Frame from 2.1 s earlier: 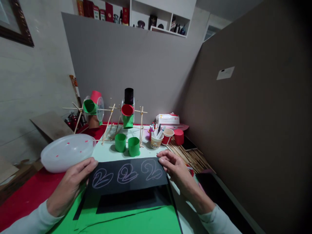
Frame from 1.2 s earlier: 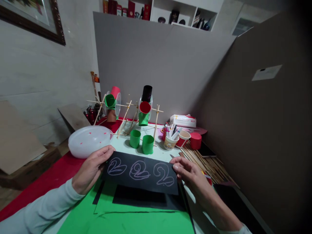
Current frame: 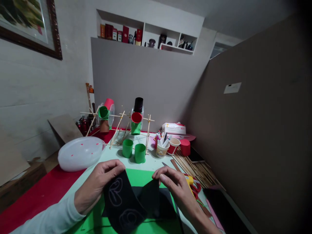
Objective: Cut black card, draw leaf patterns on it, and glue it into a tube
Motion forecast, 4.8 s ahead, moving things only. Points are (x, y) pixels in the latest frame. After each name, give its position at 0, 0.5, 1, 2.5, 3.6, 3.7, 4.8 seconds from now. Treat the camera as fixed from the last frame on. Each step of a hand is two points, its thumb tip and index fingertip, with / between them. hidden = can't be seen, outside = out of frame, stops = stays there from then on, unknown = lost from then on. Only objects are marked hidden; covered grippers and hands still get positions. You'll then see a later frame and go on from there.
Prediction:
black card with leaf drawings: (129, 209) (152, 203) (153, 193) (146, 194) (145, 205) (145, 206) (142, 210)
left hand: (127, 164)/(123, 175) (164, 169)/(162, 170) (147, 163)/(148, 164) (138, 176)/(142, 167) (141, 177)/(143, 178) (143, 177)/(143, 180) (145, 181)/(143, 182)
right hand: (158, 174)/(156, 180) (164, 174)/(162, 179) (162, 175)/(164, 175) (158, 176)/(159, 179) (153, 180)/(147, 180) (152, 181)/(146, 181) (151, 184)/(145, 182)

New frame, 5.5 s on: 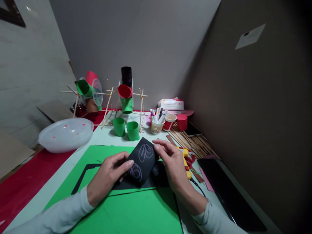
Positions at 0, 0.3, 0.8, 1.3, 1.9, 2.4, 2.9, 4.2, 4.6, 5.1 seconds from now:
black card with leaf drawings: (141, 161) (141, 161) (132, 171) (130, 167) (121, 169) (121, 172) (124, 162) (125, 177) (127, 176) (126, 168)
left hand: (136, 160)/(129, 168) (136, 161)/(131, 169) (132, 154)/(131, 157) (127, 154)/(128, 158) (116, 138)/(126, 141) (124, 152)/(122, 153) (121, 145)/(120, 146) (127, 161)/(138, 157) (130, 160)/(136, 161) (123, 155)/(127, 155)
right hand: (154, 144)/(152, 142) (154, 145)/(152, 143) (146, 154)/(142, 151) (145, 155)/(141, 153) (146, 169)/(131, 168) (148, 175)/(133, 167) (141, 165)/(142, 162) (136, 169)/(142, 179) (138, 167)/(137, 168) (139, 164)/(138, 162)

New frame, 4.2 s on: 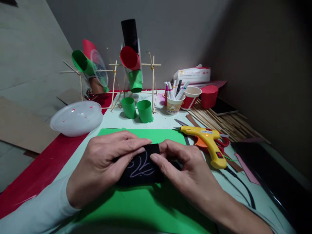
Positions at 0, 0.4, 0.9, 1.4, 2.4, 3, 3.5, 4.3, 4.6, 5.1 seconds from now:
black card with leaf drawings: (139, 166) (142, 165) (139, 155) (142, 159) (145, 171) (146, 171) (149, 169) (147, 172) (146, 173) (145, 172)
left hand: (139, 146)/(153, 142) (143, 145)/(152, 146) (133, 139)/(138, 139) (133, 138)/(139, 138) (141, 139)/(145, 140) (143, 142)/(150, 146) (144, 139)/(137, 147) (141, 139)/(132, 150) (139, 143)/(131, 152) (143, 148)/(143, 151)
right hand: (152, 155)/(161, 168) (155, 153)/(154, 154) (156, 150)/(154, 147) (159, 145)/(156, 153) (156, 141)/(153, 147) (153, 143)/(152, 152) (156, 142)/(155, 149) (153, 143)/(155, 150) (152, 145)/(154, 151) (154, 143)/(155, 149)

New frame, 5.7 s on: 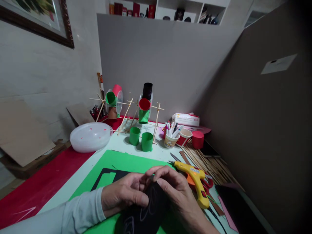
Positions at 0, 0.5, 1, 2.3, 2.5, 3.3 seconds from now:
black card with leaf drawings: (145, 211) (143, 193) (144, 190) (142, 197) (142, 198) (143, 188)
left hand: (151, 205)/(160, 191) (151, 179)/(150, 175) (149, 176)/(143, 180) (140, 166)/(148, 167) (141, 166)/(147, 167) (149, 171)/(149, 169)
right hand: (157, 178)/(156, 184) (165, 164)/(155, 173) (160, 172)/(154, 179) (158, 178)/(149, 171) (157, 176)/(149, 170) (158, 171)/(150, 164)

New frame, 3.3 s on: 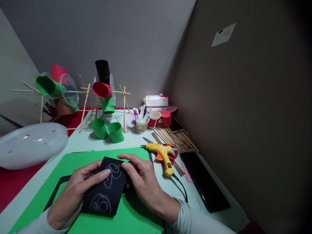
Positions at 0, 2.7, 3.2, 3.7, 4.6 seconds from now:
black card with leaf drawings: (106, 187) (41, 206) (50, 202) (58, 199) (34, 164)
yellow hot glue gun: (163, 152) (160, 151) (132, 152) (130, 155) (130, 155)
red-handled scissors: (170, 152) (170, 152) (170, 152) (157, 146) (168, 127)
left hand: (112, 166)/(114, 163) (57, 185)/(65, 164) unknown
right hand: (122, 163)/(114, 158) (163, 163)/(165, 157) (136, 165)/(137, 157) (150, 155)/(153, 154) (163, 135)/(161, 128)

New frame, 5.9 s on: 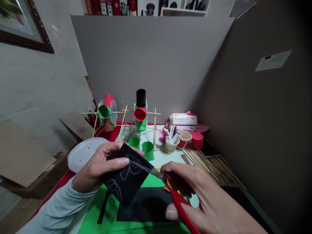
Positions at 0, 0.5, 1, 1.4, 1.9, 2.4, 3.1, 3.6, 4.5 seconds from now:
black card with leaf drawings: (126, 174) (126, 173) (126, 173) (127, 174) (126, 173) (131, 181) (136, 189) (106, 225) (91, 176)
red-handled scissors: (167, 181) (166, 181) (164, 179) (168, 183) (165, 181) (164, 181) (162, 181) (156, 194) (129, 230)
left hand: (132, 160)/(135, 154) (131, 160)/(135, 154) (131, 160)/(136, 154) (132, 161)/(138, 153) (131, 161)/(130, 160) (137, 167)/(137, 166) (143, 174)/(145, 171) (118, 204)/(121, 201) (95, 166)/(96, 161)
right hand: (160, 210)/(162, 182) (161, 204)/(161, 182) (164, 201)/(164, 191) (162, 193)/(164, 191) (163, 189)/(169, 199) (158, 192)/(169, 201) (156, 188)/(165, 195) (150, 205)/(162, 208) outside/(135, 233)

